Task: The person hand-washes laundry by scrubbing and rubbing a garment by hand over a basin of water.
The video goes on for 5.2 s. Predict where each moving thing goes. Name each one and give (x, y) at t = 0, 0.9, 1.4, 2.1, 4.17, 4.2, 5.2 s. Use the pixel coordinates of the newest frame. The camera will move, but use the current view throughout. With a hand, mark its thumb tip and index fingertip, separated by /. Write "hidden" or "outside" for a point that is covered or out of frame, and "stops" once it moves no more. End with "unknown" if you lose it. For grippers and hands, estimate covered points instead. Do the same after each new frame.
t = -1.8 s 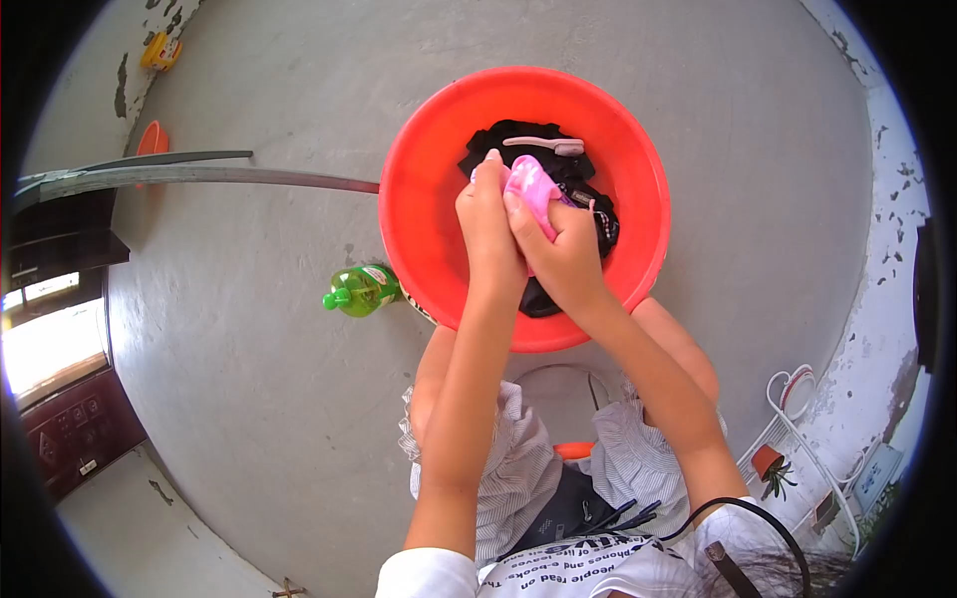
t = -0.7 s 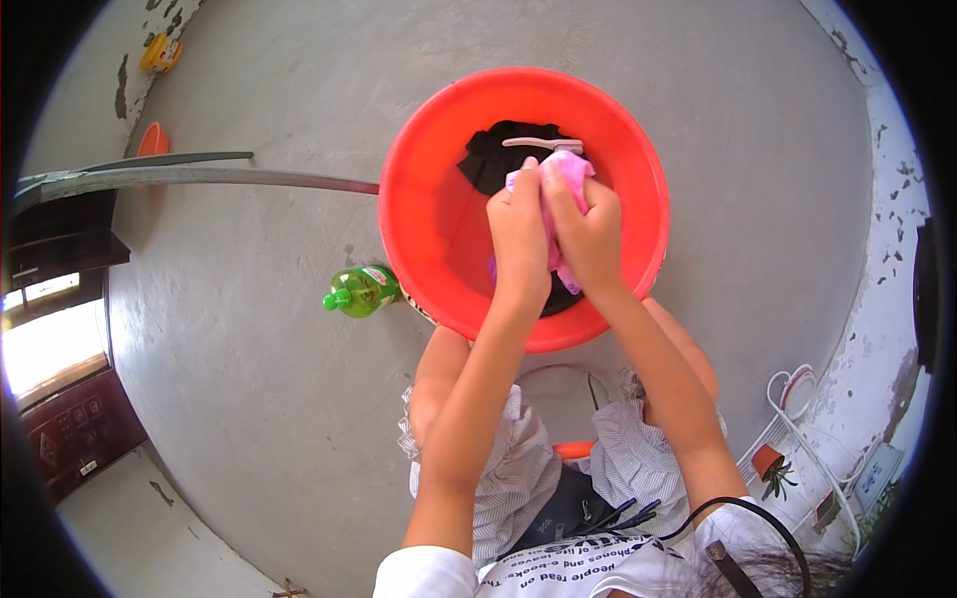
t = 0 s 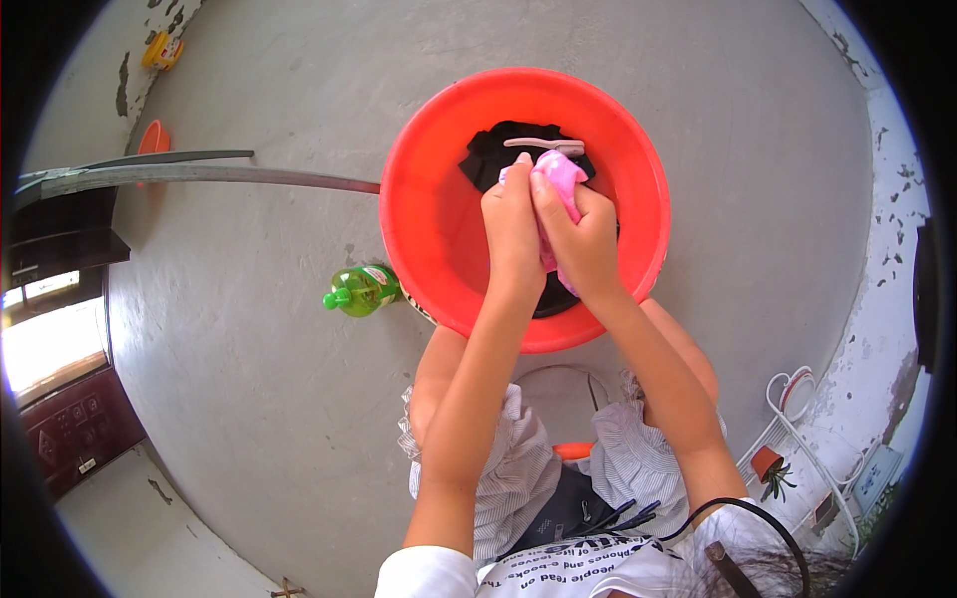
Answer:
left hand: (522, 160)/(547, 182) (535, 173)/(559, 185) (503, 159)/(531, 181) (527, 170)/(550, 189) (528, 166)/(552, 193) (528, 166)/(553, 193) (509, 161)/(538, 179)
right hand: (541, 181)/(540, 210) (554, 171)/(550, 199) (518, 203)/(524, 226) (547, 175)/(546, 206) (553, 165)/(548, 196) (553, 164)/(548, 195) (529, 185)/(532, 213)

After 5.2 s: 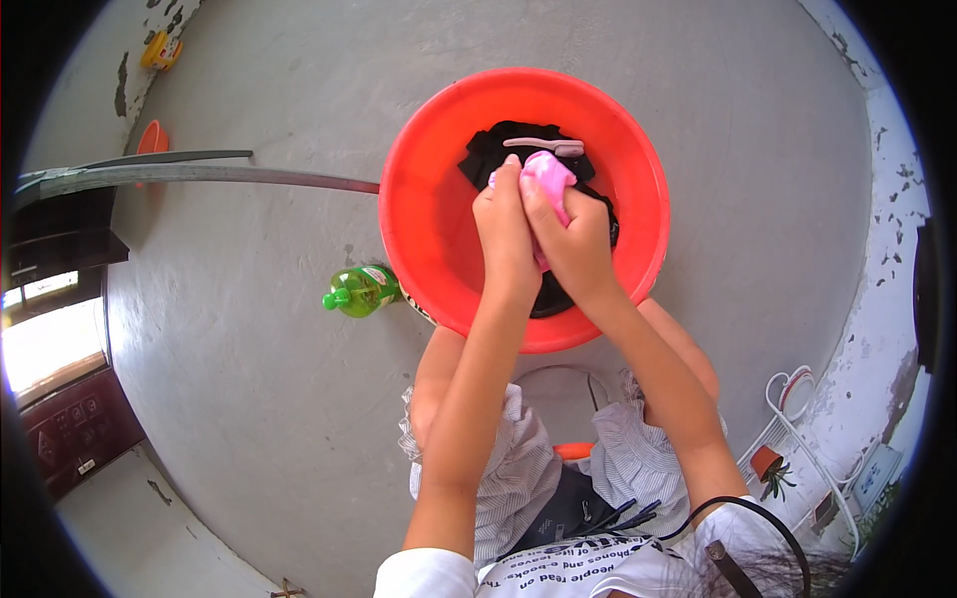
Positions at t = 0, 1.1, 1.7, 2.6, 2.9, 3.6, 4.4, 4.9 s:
pink floral garment: (544, 191) (550, 195) (535, 192) (548, 192) (560, 208) (566, 209) (566, 210) (553, 195)
left hand: (509, 161)/(538, 180) (521, 160)/(547, 178) (504, 153)/(534, 173) (514, 158)/(540, 185) (537, 175)/(559, 184) (544, 174)/(562, 202) (545, 171)/(561, 209) (524, 162)/(551, 184)
right hand: (529, 186)/(532, 214) (538, 180)/(538, 206) (519, 196)/(524, 223) (535, 179)/(536, 208) (557, 162)/(549, 192) (563, 162)/(558, 193) (564, 158)/(556, 187) (541, 186)/(544, 215)

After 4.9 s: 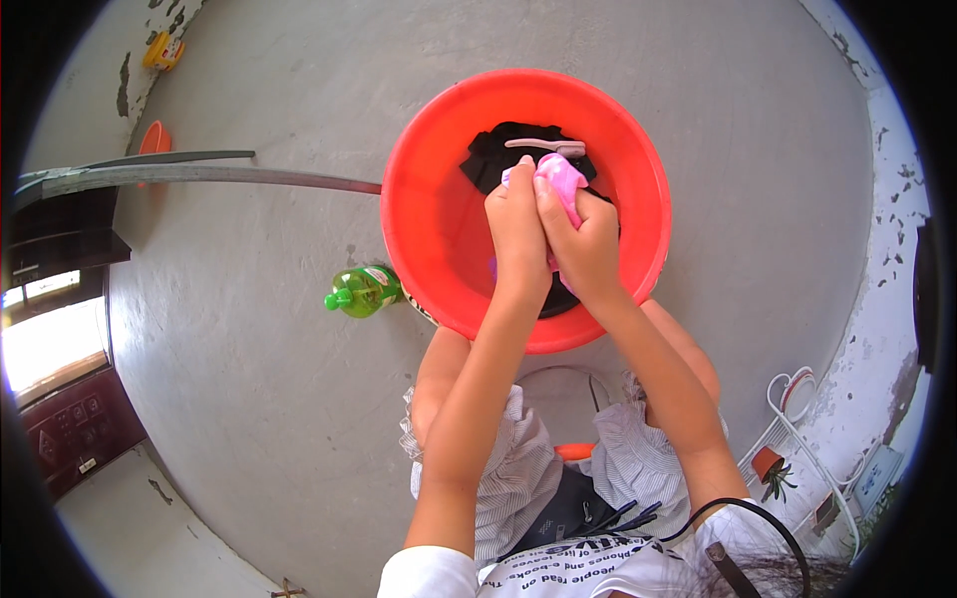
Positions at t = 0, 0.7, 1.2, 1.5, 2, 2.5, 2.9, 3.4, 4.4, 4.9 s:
left hand: (526, 164)/(552, 185) (519, 161)/(542, 185) (533, 172)/(553, 207) (509, 159)/(536, 181) (541, 177)/(561, 191) (526, 168)/(548, 189) (526, 167)/(548, 183) (534, 167)/(555, 203) (536, 178)/(557, 188) (519, 163)/(545, 181)
right hand: (543, 187)/(546, 216) (534, 191)/(535, 219) (555, 165)/(549, 196) (525, 198)/(529, 222) (562, 163)/(553, 192) (542, 182)/(540, 209) (548, 172)/(541, 201) (558, 170)/(554, 202) (555, 164)/(549, 195) (535, 182)/(537, 213)

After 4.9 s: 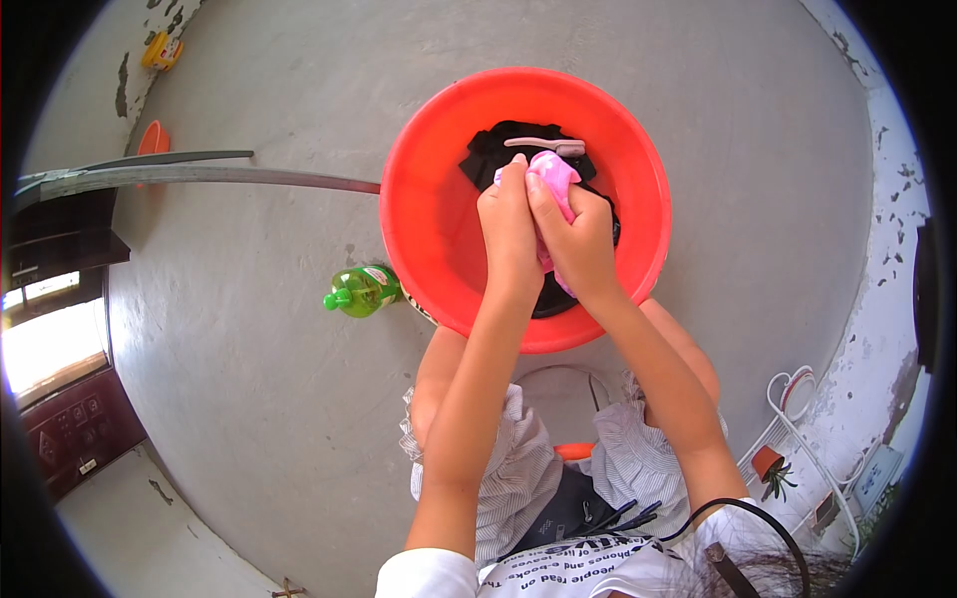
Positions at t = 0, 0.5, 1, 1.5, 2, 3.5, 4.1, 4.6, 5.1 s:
pink floral garment: (547, 193) (546, 195) (562, 209) (541, 191) (552, 203) (561, 207) (562, 207) (537, 193) (557, 204)
left hand: (519, 162)/(546, 180) (517, 165)/(542, 181) (537, 169)/(556, 200) (512, 160)/(538, 181) (526, 167)/(549, 182) (537, 169)/(558, 195) (539, 172)/(561, 188) (504, 162)/(527, 184) (532, 171)/(553, 188)
right hand: (535, 182)/(537, 212) (539, 179)/(538, 208) (558, 162)/(554, 193) (527, 192)/(530, 217) (548, 169)/(543, 198) (559, 160)/(551, 190) (561, 158)/(555, 192) (522, 192)/(525, 223) (553, 160)/(546, 191)

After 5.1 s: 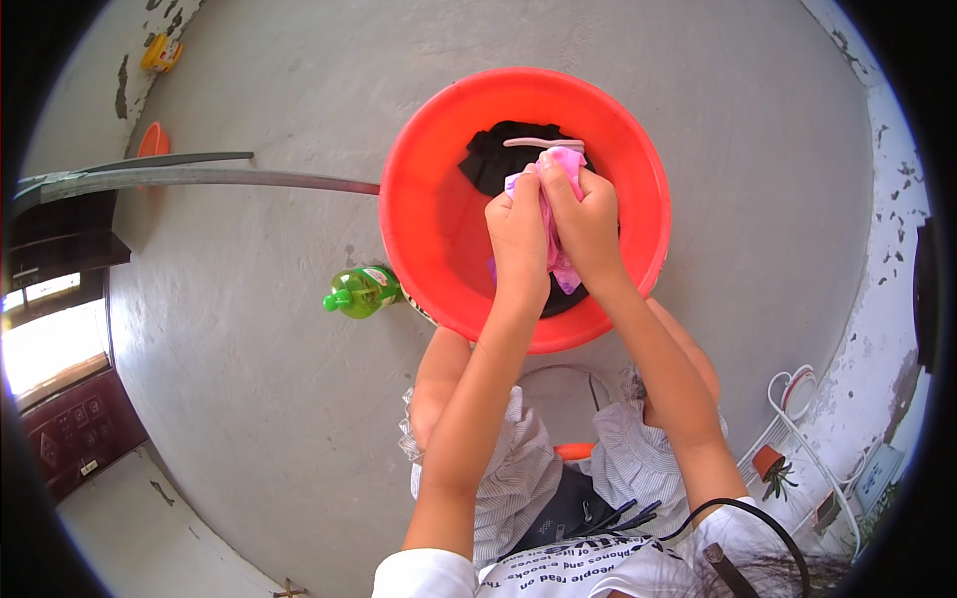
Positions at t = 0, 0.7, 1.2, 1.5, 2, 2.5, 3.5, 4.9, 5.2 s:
pink floral garment: (553, 205) (562, 209) (550, 193) (561, 209) (547, 195) (545, 198) (536, 195) (557, 208) (536, 193)
left hand: (528, 172)/(550, 189) (536, 169)/(557, 210) (519, 161)/(544, 187) (537, 171)/(556, 210) (515, 162)/(539, 186) (517, 164)/(540, 188) (500, 161)/(522, 188) (530, 169)/(550, 209) (505, 161)/(529, 185)
right hand: (548, 161)/(543, 192) (557, 157)/(552, 193) (538, 181)/(539, 210) (558, 160)/(553, 195) (534, 181)/(534, 213) (539, 177)/(538, 206) (525, 188)/(525, 218) (555, 161)/(550, 197) (525, 190)/(527, 219)

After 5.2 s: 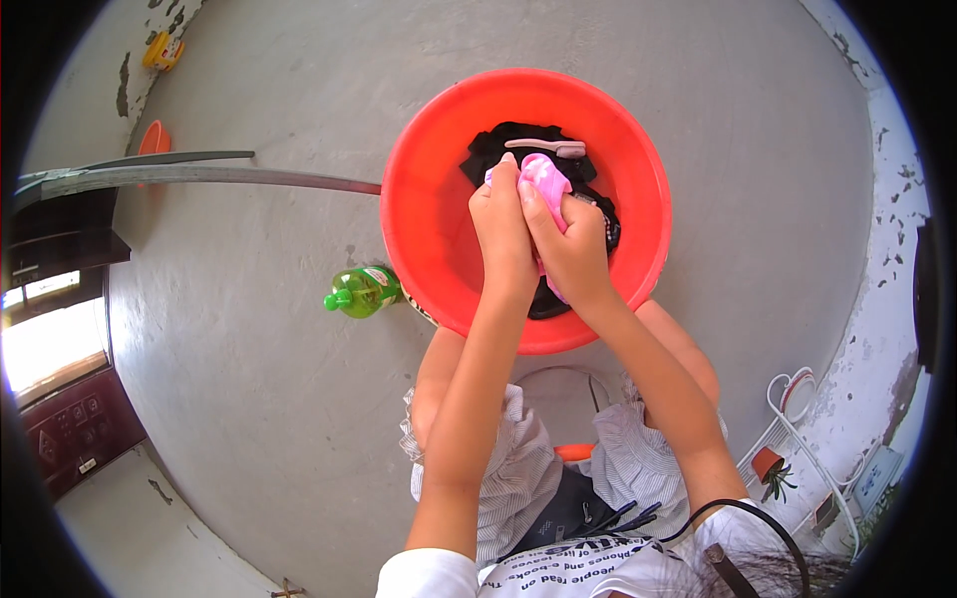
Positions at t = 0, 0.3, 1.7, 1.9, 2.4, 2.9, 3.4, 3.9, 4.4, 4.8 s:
pink floral garment: (541, 193) (567, 211) (548, 194) (555, 208) (580, 221) (571, 222) (511, 234) (514, 239) (589, 207) (551, 219)
left hand: (510, 161)/(534, 185) (541, 173)/(562, 210) (514, 163)/(542, 187) (527, 171)/(550, 206) (552, 167)/(575, 203) (544, 180)/(560, 179) (429, 179)/(460, 176) (396, 160)/(420, 174) (503, 167)/(529, 168) (510, 142)/(527, 181)
right hand: (530, 190)/(532, 220) (566, 158)/(559, 197) (531, 194)/(535, 220) (546, 179)/(549, 214) (598, 163)/(581, 178) (629, 148)/(597, 167) (565, 274)/(554, 257) (607, 239)/(565, 195) (668, 159)/(649, 136) (527, 235)/(546, 212)

